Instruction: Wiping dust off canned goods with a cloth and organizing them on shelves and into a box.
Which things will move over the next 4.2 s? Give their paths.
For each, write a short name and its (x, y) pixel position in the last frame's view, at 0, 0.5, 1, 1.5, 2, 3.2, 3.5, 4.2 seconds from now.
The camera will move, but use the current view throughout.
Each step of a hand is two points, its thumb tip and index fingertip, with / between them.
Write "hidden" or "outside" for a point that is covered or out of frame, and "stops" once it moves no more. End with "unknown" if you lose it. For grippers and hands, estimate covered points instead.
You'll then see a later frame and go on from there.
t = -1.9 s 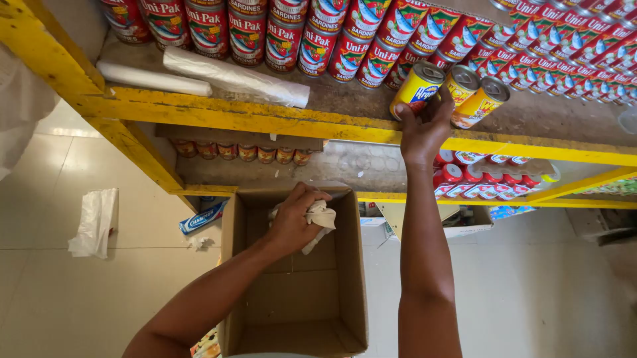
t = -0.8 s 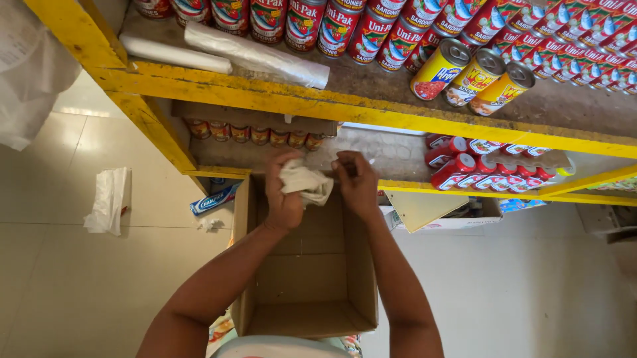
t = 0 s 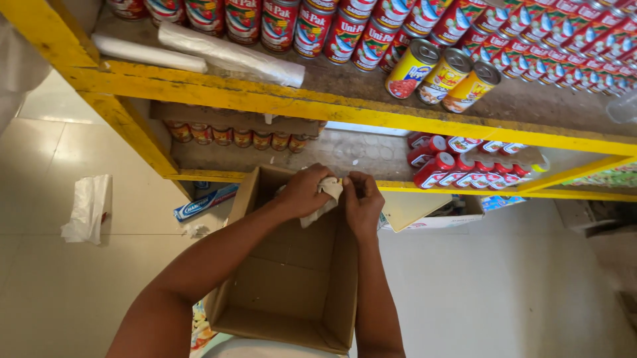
white wiping cloth: (324, 197) (340, 212) (338, 223) (335, 220) (335, 224) (352, 223) stops
open cardboard box: (287, 261) (299, 268) (303, 263) (297, 267) (296, 268) (313, 266) stops
left hand: (332, 195)/(333, 180) (346, 218)/(349, 201) (345, 221)/(351, 207) (344, 219)/(348, 205) (346, 224)/(346, 207) (362, 224)/(364, 211) stops
right hand: (346, 180)/(350, 175) (354, 188)/(363, 182) (355, 188)/(363, 182) (357, 189)/(365, 185) (351, 191)/(367, 205) (375, 206)/(385, 206) (372, 204)/(382, 204) (369, 204)/(377, 204)

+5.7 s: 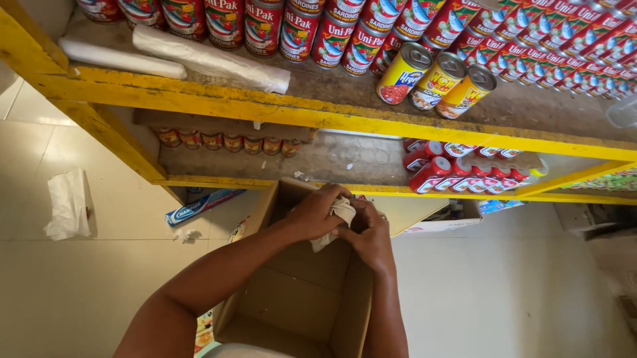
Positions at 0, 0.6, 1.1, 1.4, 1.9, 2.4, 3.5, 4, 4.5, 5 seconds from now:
white wiping cloth: (335, 219) (344, 224) (341, 226) (340, 226) (333, 230) (348, 221) (326, 244) (318, 237) (311, 241) (374, 210)
orange-labelled can: (466, 92) (466, 92) (466, 92) (466, 92) (466, 92) (466, 92) (466, 92) (473, 87) (501, 101) (402, 184)
left hand: (341, 218)/(350, 197) (345, 220)/(353, 205) (342, 219)/(350, 207) (339, 220)/(346, 207) (331, 218)/(328, 200) (331, 233)/(337, 200) (331, 230)/(325, 229) (325, 223)/(320, 220) (334, 223)/(322, 216) (376, 240)/(381, 229)
right hand: (332, 230)/(348, 202) (351, 218)/(356, 213) (351, 225)/(350, 217) (352, 226)/(352, 217) (353, 225)/(350, 214) (380, 199)/(379, 196) (401, 172)/(411, 162) (462, 95)/(518, 69) (494, 94)/(527, 94) (426, 185)/(404, 174)

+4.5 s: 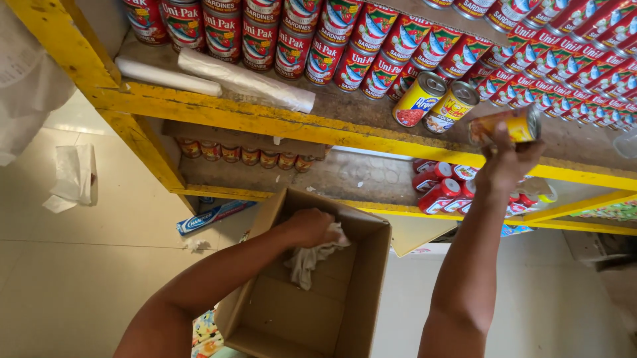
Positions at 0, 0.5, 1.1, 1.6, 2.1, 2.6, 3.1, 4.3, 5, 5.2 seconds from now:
white wiping cloth: (316, 255) (380, 226) (343, 271) (339, 247) (335, 281) (340, 243) (346, 234) (358, 225) (346, 227) (351, 226)
orange-labelled can: (505, 128) (407, 203) (393, 236) (400, 244) (371, 245) (389, 237) (378, 244) (402, 232) (380, 233) (372, 230)
left hand: (339, 238)/(327, 231) (380, 255)/(386, 245) (363, 214)/(380, 219) (354, 204)/(359, 217) (362, 209)/(370, 230) (350, 207)/(356, 208) (347, 207)/(351, 210) (355, 222)/(357, 228) (377, 256)/(383, 248) (368, 242)/(376, 231)
right hand: (498, 121)/(530, 123) (430, 205)/(410, 194) (359, 256)/(415, 227) (398, 248)/(429, 234) (341, 269)/(388, 228) (360, 237)/(413, 228) (353, 245)/(400, 233) (380, 232)/(425, 227) (359, 236)/(391, 216) (349, 233)/(378, 220)

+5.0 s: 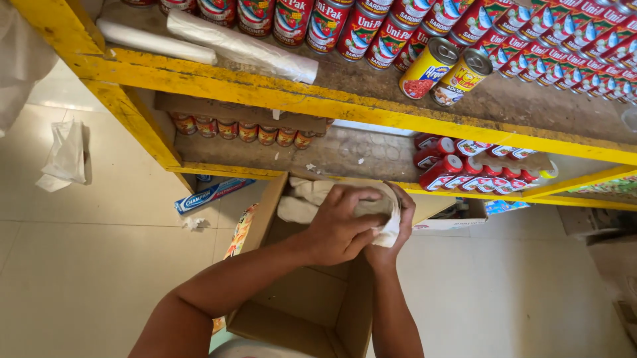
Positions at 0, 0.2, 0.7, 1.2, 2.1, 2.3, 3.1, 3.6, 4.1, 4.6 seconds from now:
white wiping cloth: (348, 202) (354, 201) (321, 202) (308, 208) (314, 199) (316, 205) (327, 209) (329, 204) (355, 211) (353, 236)
orange-labelled can: (383, 209) (374, 205) (376, 202) (379, 203) (379, 204) (380, 204) (385, 203) (385, 207) (377, 211) (405, 202)
left hand: (381, 231)/(388, 223) (372, 217)/(380, 206) (370, 215)/(376, 215) (367, 216)/(372, 212) (358, 205)/(367, 197) (364, 213)/(365, 209) (367, 216)/(373, 211) (362, 211)/(370, 202) (369, 219)/(380, 207) (351, 215)/(356, 225)
right hand: (361, 211)/(395, 191) (351, 209)/(381, 195) (354, 201)/(382, 184) (366, 204)/(389, 188) (359, 204)/(384, 191) (362, 204)/(390, 189) (365, 206)/(396, 187) (364, 204)/(393, 192) (361, 204)/(381, 188) (417, 201)/(422, 196)

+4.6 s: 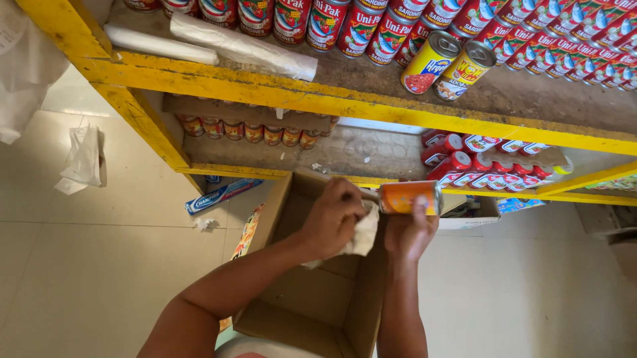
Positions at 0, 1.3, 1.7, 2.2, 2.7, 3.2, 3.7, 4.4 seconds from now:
white wiping cloth: (356, 231) (357, 198) (347, 198) (359, 200) (442, 238) (451, 254) (400, 228) (413, 223)
orange-labelled can: (409, 198) (406, 191) (407, 190) (419, 200) (480, 246) (482, 255) (458, 231) (445, 222)
left hand: (354, 210)/(360, 220) (368, 204)/(378, 197) (374, 211)/(373, 200) (378, 211)/(389, 197) (433, 253)/(460, 237) (436, 268)/(463, 256) (414, 259)/(441, 244) (401, 252)/(429, 231)
right hand: (422, 196)/(427, 192) (421, 197)/(404, 180) (421, 198)/(412, 184) (434, 205)/(418, 192) (497, 254)/(480, 240) (499, 261)/(485, 251) (473, 233)/(460, 229) (462, 219)/(444, 217)

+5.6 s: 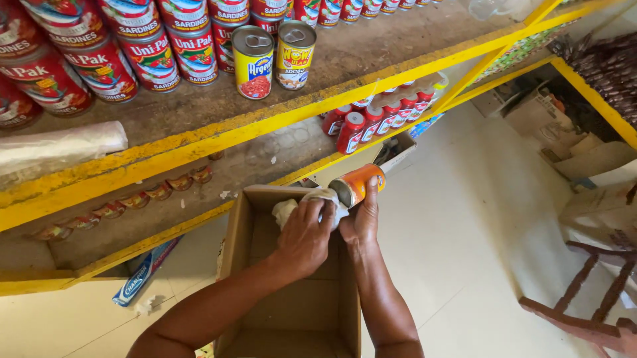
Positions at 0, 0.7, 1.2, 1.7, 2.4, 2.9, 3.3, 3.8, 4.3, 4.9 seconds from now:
white wiping cloth: (315, 207) (310, 232) (318, 236) (315, 242) (310, 254) (320, 241) (307, 225) (303, 237) (300, 236) (293, 207)
orange-labelled can: (358, 185) (345, 202) (355, 208) (358, 215) (356, 210) (358, 208) (354, 210) (351, 210) (350, 208) (336, 206)
left hand: (326, 223)/(334, 200) (343, 235)/(329, 202) (355, 235)/(343, 200) (350, 242)/(341, 208) (337, 233)/(344, 200) (344, 234)/(338, 206) (317, 223)/(320, 204) (315, 228)/(325, 212) (307, 232)/(314, 222) (323, 213)/(343, 198)
right hand: (375, 176)/(356, 176) (401, 245)/(416, 230) unknown

